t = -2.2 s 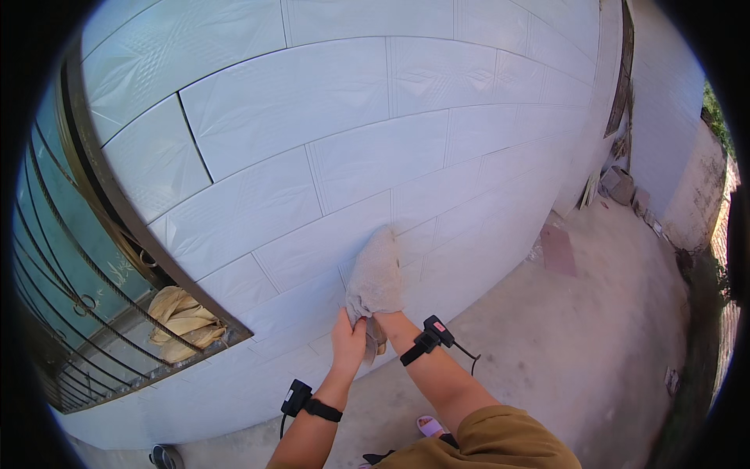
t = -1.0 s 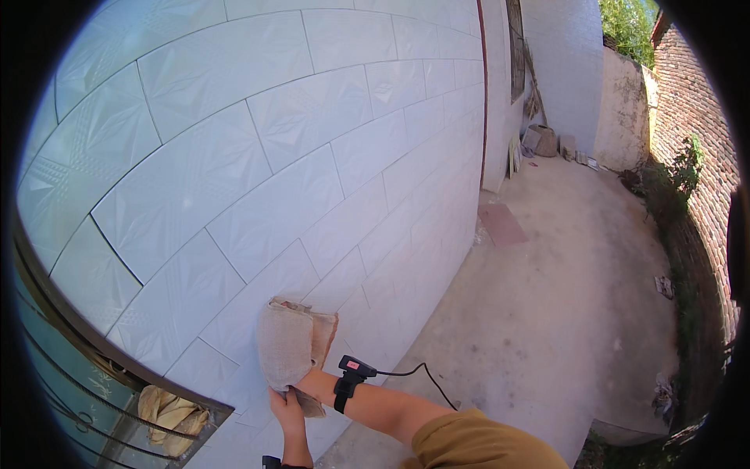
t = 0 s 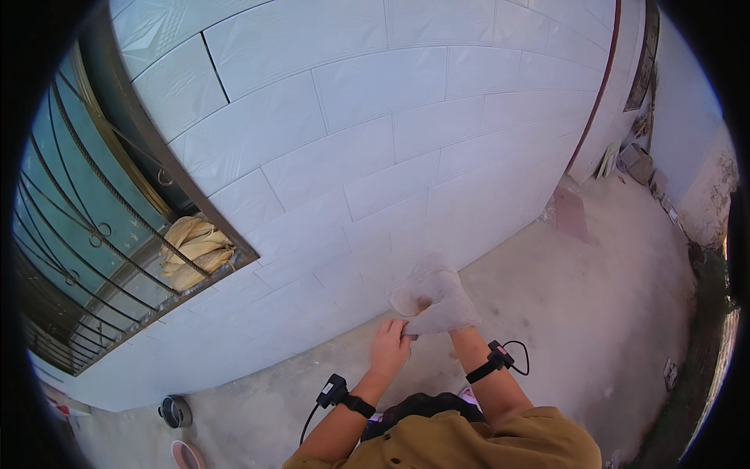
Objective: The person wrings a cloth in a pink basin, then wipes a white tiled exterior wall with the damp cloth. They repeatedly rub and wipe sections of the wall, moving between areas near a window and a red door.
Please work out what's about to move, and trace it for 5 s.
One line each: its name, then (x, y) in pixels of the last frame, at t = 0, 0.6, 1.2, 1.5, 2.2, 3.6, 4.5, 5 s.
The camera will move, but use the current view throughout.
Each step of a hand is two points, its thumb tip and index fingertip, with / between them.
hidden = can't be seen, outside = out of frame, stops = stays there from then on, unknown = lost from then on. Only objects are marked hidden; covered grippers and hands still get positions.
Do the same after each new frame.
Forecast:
gray-beige cloth: (436, 301) (614, 295) (651, 261) (655, 238) (670, 192) (656, 117) (639, 59) (638, 39)
left hand: (407, 335)/(405, 320) (582, 301)/(587, 290) (628, 258)/(625, 255) (650, 261)/(646, 268) (659, 172)/(661, 176) (654, 109)/(653, 104) (642, 60)/(642, 57) (645, 46)/(645, 42)
right hand: (416, 321)/(415, 295) (601, 293)/(615, 280) (651, 242)/(655, 243) (655, 222)/(658, 219) (672, 191)/(669, 189) (659, 124)/(656, 120) (640, 57)/(638, 51) (637, 31)/(638, 30)

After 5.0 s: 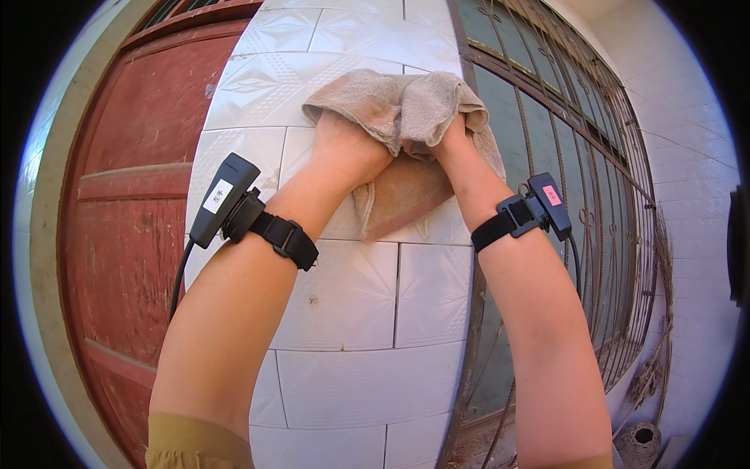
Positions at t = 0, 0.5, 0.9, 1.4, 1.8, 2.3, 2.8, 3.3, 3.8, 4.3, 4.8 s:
gray-beige cloth: (401, 131) (402, 76) (367, 78) (295, 160) (405, 163) (453, 116) (463, 85) (361, 54) (347, 69) (319, 163) (388, 358)
left hand: (404, 122)/(397, 104) (385, 66)/(381, 56) (353, 73)/(350, 63) (304, 179)/(289, 141) (366, 254)/(377, 209) (334, 173)/(349, 135) (288, 127)/(265, 116) (303, 136)/(273, 117) (266, 170)/(252, 152) (253, 241)/(231, 201) (399, 377)/(396, 335)
right hand: (411, 107)/(416, 97) (403, 77)/(404, 61) (358, 69)/(363, 48) (282, 136)/(288, 112) (405, 120)/(413, 112) (432, 109)/(447, 99) (426, 74)/(439, 68) (341, 39)/(355, 34) (317, 36)/(322, 30) (311, 102)/(300, 100) (328, 362)/(308, 337)

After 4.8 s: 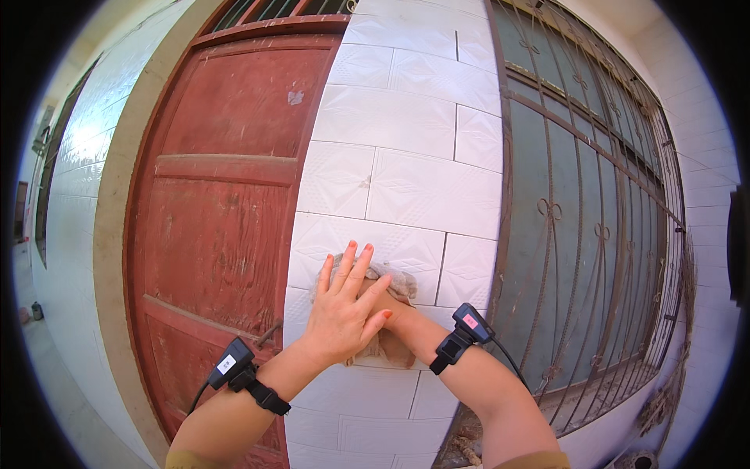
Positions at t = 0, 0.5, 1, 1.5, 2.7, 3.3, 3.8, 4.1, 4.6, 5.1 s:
gray-beige cloth: (384, 305) (395, 394) (397, 370) (393, 366) (412, 363) (411, 297) (410, 299) (405, 342) (408, 340) (410, 337)
left hand: (384, 313)/(386, 277) (366, 374)/(371, 358) (348, 329)/(339, 334) (366, 342)/(362, 335) (401, 372)/(401, 342) (399, 287)/(388, 268) (397, 287)/(385, 265) (393, 344)/(393, 317) (397, 334)/(399, 310) (402, 331)/(403, 309)
right hand: (336, 298)/(326, 275) (375, 376)/(358, 371) (397, 363)/(388, 352) (408, 349)/(400, 335) (408, 368)/(423, 352) (410, 287)/(416, 286) (410, 300)/(416, 297) (403, 336)/(415, 314) stops

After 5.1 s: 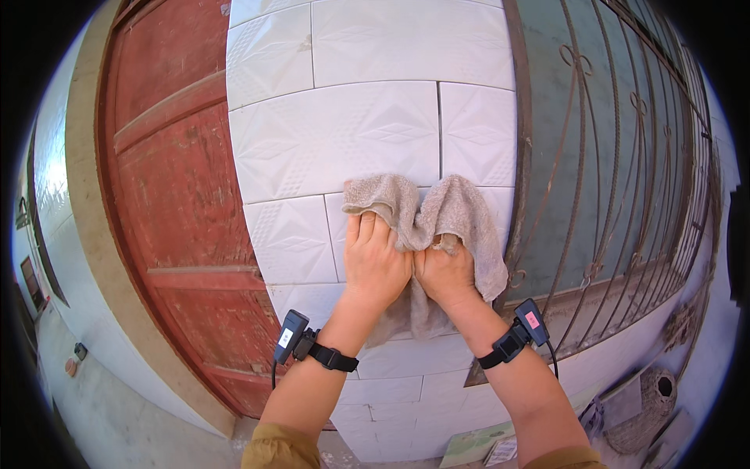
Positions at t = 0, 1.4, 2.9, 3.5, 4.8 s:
gray-beige cloth: (422, 240) (419, 245) (444, 158) (307, 163) (393, 324)
left hand: (409, 234)/(405, 202) (404, 236)/(400, 207) (429, 154)/(409, 124) (297, 175)/(264, 158) (384, 336)/(372, 305)
right hand: (409, 238)/(423, 203) (408, 240)/(421, 209) (441, 129)/(451, 131) (278, 142)/(283, 135) (393, 310)/(407, 281)

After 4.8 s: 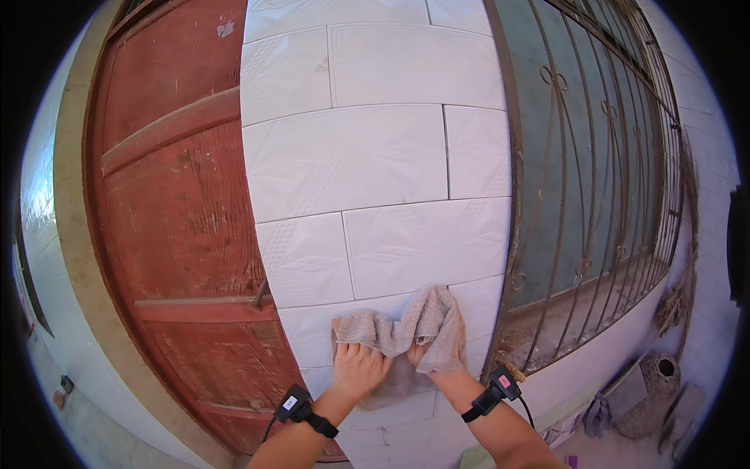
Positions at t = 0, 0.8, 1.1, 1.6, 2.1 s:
gray-beige cloth: (404, 340) (456, 280) stops
left hand: (395, 354)/(381, 323) (444, 287)/(437, 250) (440, 290)/(430, 254) (445, 288)/(435, 253) (440, 289)/(429, 255)
right hand: (402, 327)/(414, 297) (454, 274)/(461, 248) (465, 267)/(472, 243) (473, 279)/(473, 256) (466, 275)/(466, 256)

